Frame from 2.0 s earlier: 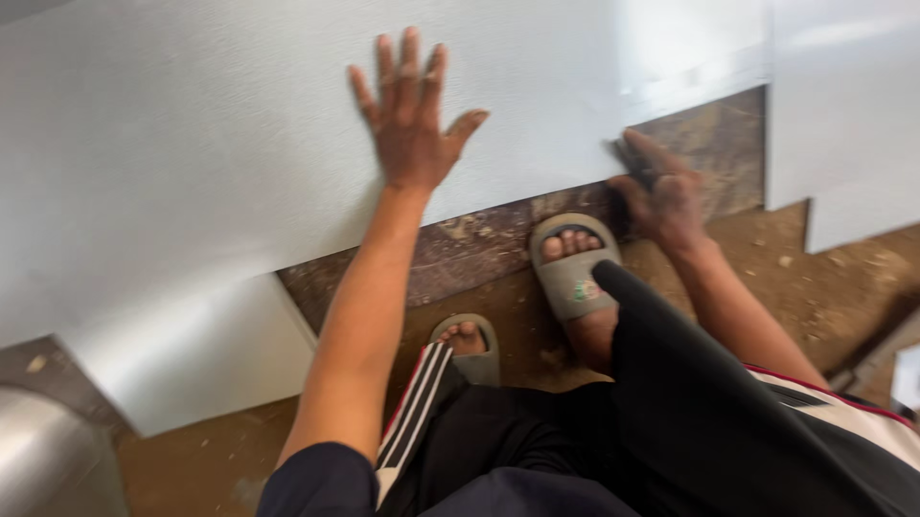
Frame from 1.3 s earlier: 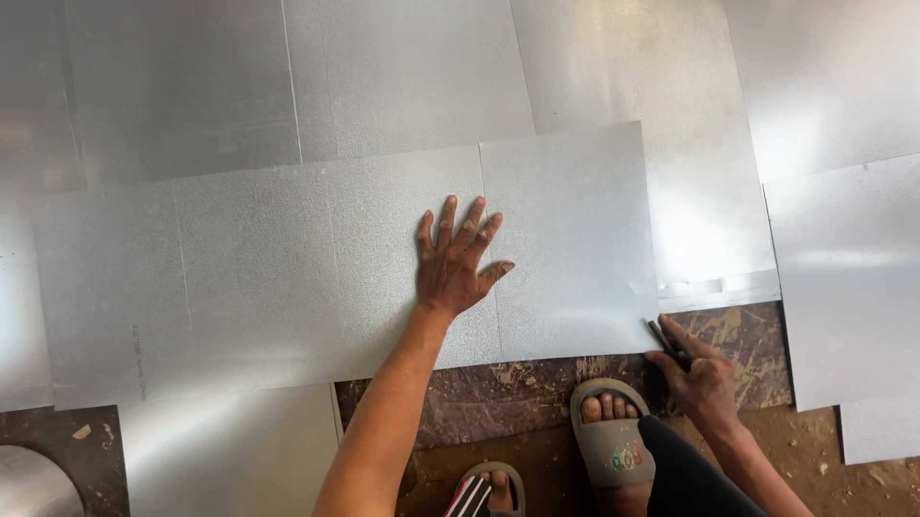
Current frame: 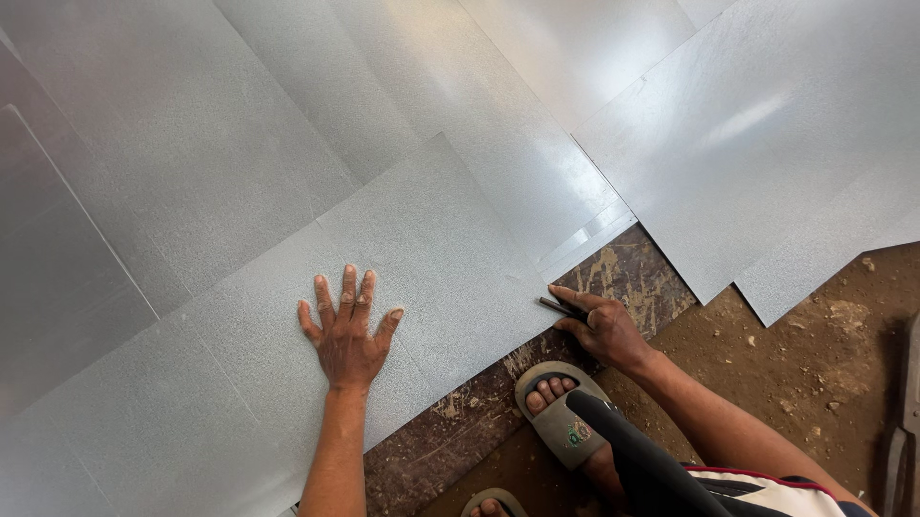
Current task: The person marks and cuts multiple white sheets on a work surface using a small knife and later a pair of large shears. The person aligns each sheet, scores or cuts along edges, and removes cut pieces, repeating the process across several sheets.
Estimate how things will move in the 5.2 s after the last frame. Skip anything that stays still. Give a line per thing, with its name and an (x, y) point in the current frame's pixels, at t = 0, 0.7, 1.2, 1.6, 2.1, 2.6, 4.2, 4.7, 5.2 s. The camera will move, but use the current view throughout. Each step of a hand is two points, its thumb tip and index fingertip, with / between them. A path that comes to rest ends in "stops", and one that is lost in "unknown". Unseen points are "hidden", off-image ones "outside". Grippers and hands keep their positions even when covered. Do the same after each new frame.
thin dark metal scribing knife: (566, 310) (565, 317) (615, 294) (550, 317) (575, 336) (576, 326) (562, 335) (560, 336) (556, 325)
small rectangular metal template sheet: (436, 261) (441, 266) (437, 286) (445, 280) (434, 269) (432, 267) (453, 280) (454, 285) (421, 257)
left hand: (400, 312)/(371, 276) (398, 304)/(375, 284) (454, 334)/(395, 258) (437, 311)/(399, 250) (436, 312)/(398, 264) (354, 243)/(310, 215) unknown
right hand: (559, 325)/(553, 295) (557, 333)/(554, 300) (575, 294)/(590, 308) (516, 300)/(537, 329) (553, 339)/(578, 340) (553, 336)/(589, 338) (541, 343)/(532, 310) (538, 341)/(527, 298) (534, 335)/(542, 310)

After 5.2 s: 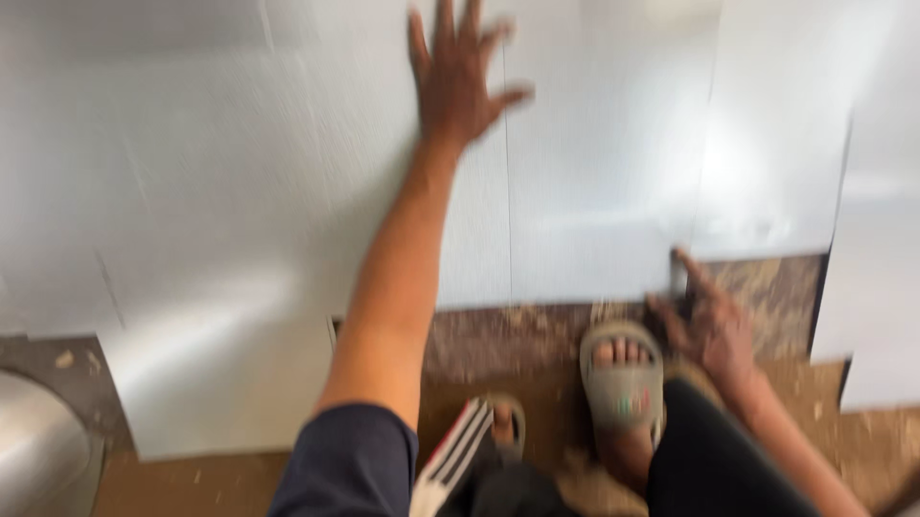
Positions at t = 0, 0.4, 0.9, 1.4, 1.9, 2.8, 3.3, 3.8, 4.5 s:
thin dark metal scribing knife: (687, 304) (691, 306) (688, 303) (688, 303) (706, 321) (828, 80) (811, 61) (785, 153) (762, 261)
small rectangular metal template sheet: (607, 158) (604, 166) (606, 163) (608, 164) (605, 176) (632, 158) (633, 158) (624, 162) (611, 158)
left hand: (543, 86)/(509, 11) (536, 95)/(512, 36) (540, 94)/(517, 32) (538, 90)/(519, 30) (538, 85)/(544, 80) (686, 208)/(704, 95) (684, 208)/(703, 102) (681, 212)/(698, 105) (664, 226)/(668, 183)
right hand: (657, 301)/(680, 282) (659, 301)/(689, 320) (659, 300)/(691, 328) (657, 300)/(688, 324) (656, 309)/(696, 335) (840, 50)/(795, 63) (813, 41)/(781, 51) (778, 129)/(753, 165) (745, 237)/(743, 273)

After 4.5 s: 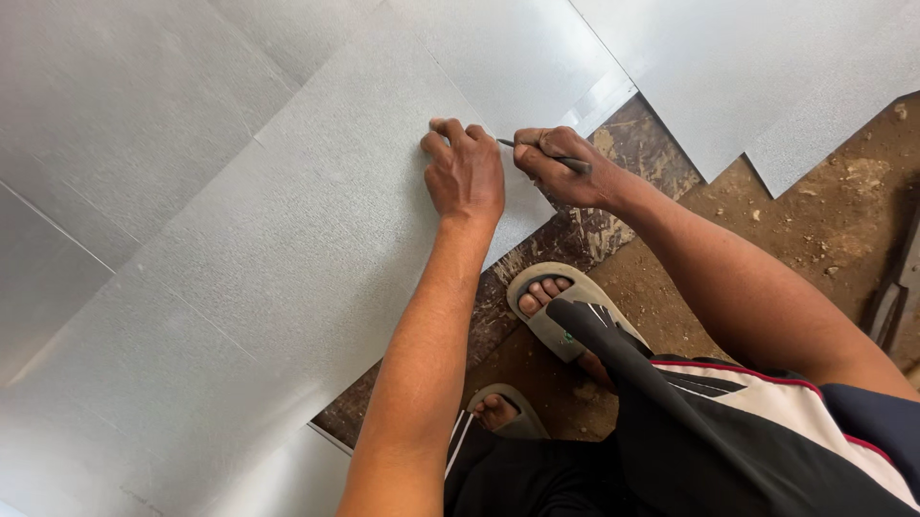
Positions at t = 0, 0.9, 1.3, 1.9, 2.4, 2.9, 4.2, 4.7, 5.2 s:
thin dark metal scribing knife: (546, 155) (641, 242) (565, 198) (627, 31) hidden hidden (635, 104) (695, 99) (539, 223)
small rectangular metal template sheet: (402, 151) (403, 179) (275, 304) (222, 384) (215, 385) (211, 413) (216, 410) (227, 407) (237, 403)
long rectangular metal sheet: (230, 323) (230, 323) (340, 240) (341, 232) (558, 29) (589, 18) outside outside outside
left hand: (488, 167)/(460, 135) (536, 210)/(464, 134) (390, 322)/(336, 282) (310, 368)/(259, 361) (309, 357)/(257, 351) (301, 382)/(247, 380) (275, 386)/(238, 394) unknown
right hand: (517, 147)/(542, 173) (604, 240)/(593, 254) (554, 200)/(545, 198) (565, 63)/(565, 68) (616, 53)/(623, 54) (619, 102)/(625, 104) (602, 114)/(598, 94) (698, 115)/(673, 99) (514, 231)/(512, 223)

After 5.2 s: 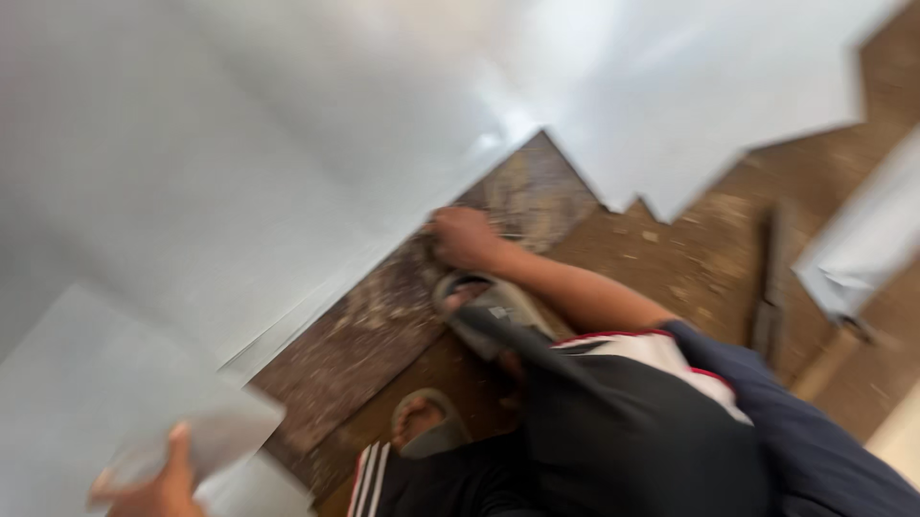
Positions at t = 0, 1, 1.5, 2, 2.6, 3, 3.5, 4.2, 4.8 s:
thin dark metal scribing knife: (467, 234) (402, 281) (395, 254) (441, 224) (501, 186) (510, 170) (521, 151) (413, 221) (415, 243)
small rectangular metal template sheet: (122, 416) (129, 494) (257, 341) (322, 224) (376, 95) (502, 66) (400, 127) (262, 241) (281, 258)
long rectangular metal sheet: outside outside outside outside outside (13, 277) (213, 235) (262, 156) (262, 156)
left hand: (176, 414)/(79, 467) outside (225, 468)/(246, 452) outside outside/(154, 506) (233, 406)/(203, 411) (264, 298)/(223, 290) (299, 346)/(272, 343) (341, 362)/(277, 358)
right hand: (443, 239)/(442, 233) (318, 277)/(349, 285) (341, 255)/(378, 272) (376, 216)/(394, 214) (485, 119)/(468, 107) (580, 107)/(564, 120) (482, 150)/(504, 162) (366, 253)/(389, 220) (413, 272)/(431, 249)

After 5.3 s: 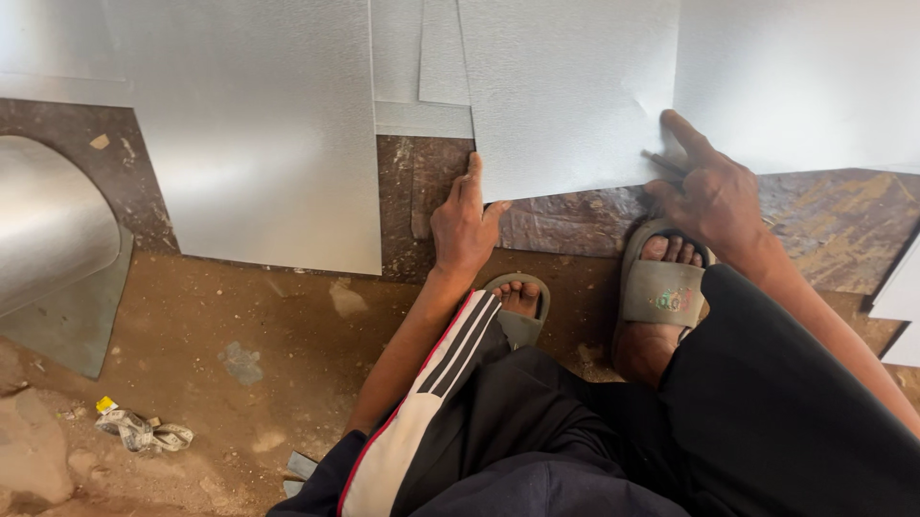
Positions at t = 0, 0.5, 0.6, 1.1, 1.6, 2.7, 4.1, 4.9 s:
thin dark metal scribing knife: (676, 168) (676, 161) (673, 161) (677, 162) (679, 160) (700, 180) outside (758, 131)
small rectangular metal template sheet: (571, 72) (574, 34) (573, 35) (576, 35) (577, 32) (561, 31) (556, 16) (568, 29)
left hand: (506, 204)/(471, 154) (510, 193)/(477, 146) (510, 193)/(477, 146) (511, 192)/(477, 144) (513, 192)/(478, 144) (625, 111)/(631, 33) (629, 114)/outside (600, 125)/(604, 30)
right hand: (649, 187)/(667, 174) (652, 181)/(681, 109) (652, 182)/(676, 118) (652, 182)/(680, 160) (654, 180)/(684, 175) (647, 182)/(681, 179) outside (732, 132)/(716, 157)

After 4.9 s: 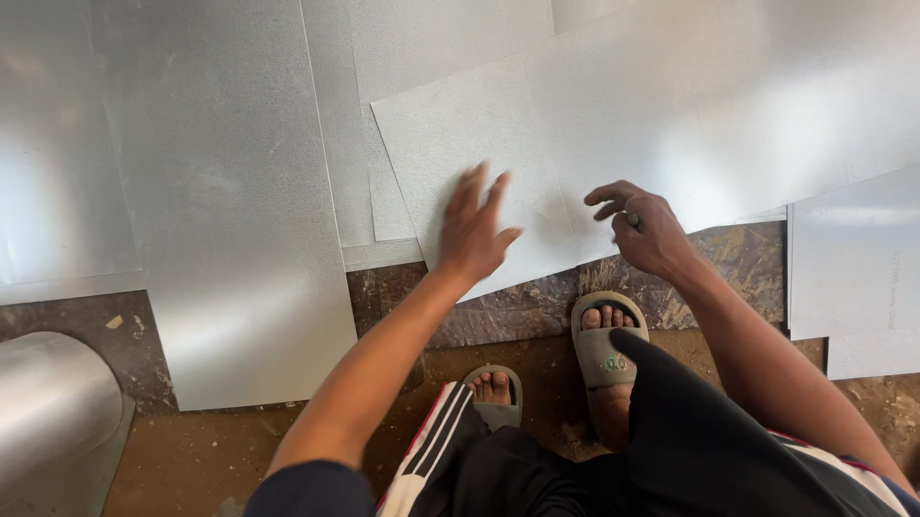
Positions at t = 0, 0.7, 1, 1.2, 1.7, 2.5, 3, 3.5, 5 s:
thin dark metal scribing knife: (630, 217) (597, 208) (656, 222) (627, 239) (599, 225) stops
small rectangular metal template sheet: (471, 175) (469, 182) (378, 208) (326, 224) (476, 181) (494, 208) (493, 210) (490, 187) (493, 199)
long rectangular metal sheet: (676, 122) (680, 124) (602, 150) (559, 164) (571, 161) (559, 187) stops
left hand: (515, 234)/(496, 172) (432, 249)/(429, 252) (339, 271)/(337, 273) (283, 293)/(276, 292) (429, 243)/(404, 234) (442, 234)/(401, 162) (441, 236)/(401, 167) (437, 239)/(396, 157) (442, 235)/(407, 167)
right hand: (612, 221)/(609, 240) (583, 212)/(571, 221) (637, 214)/(634, 231) (616, 236)/(622, 255) (576, 239)/(586, 211) (573, 242)/(592, 245) (571, 241)/(583, 232) (569, 243)/(579, 224) (568, 237)/(579, 233)

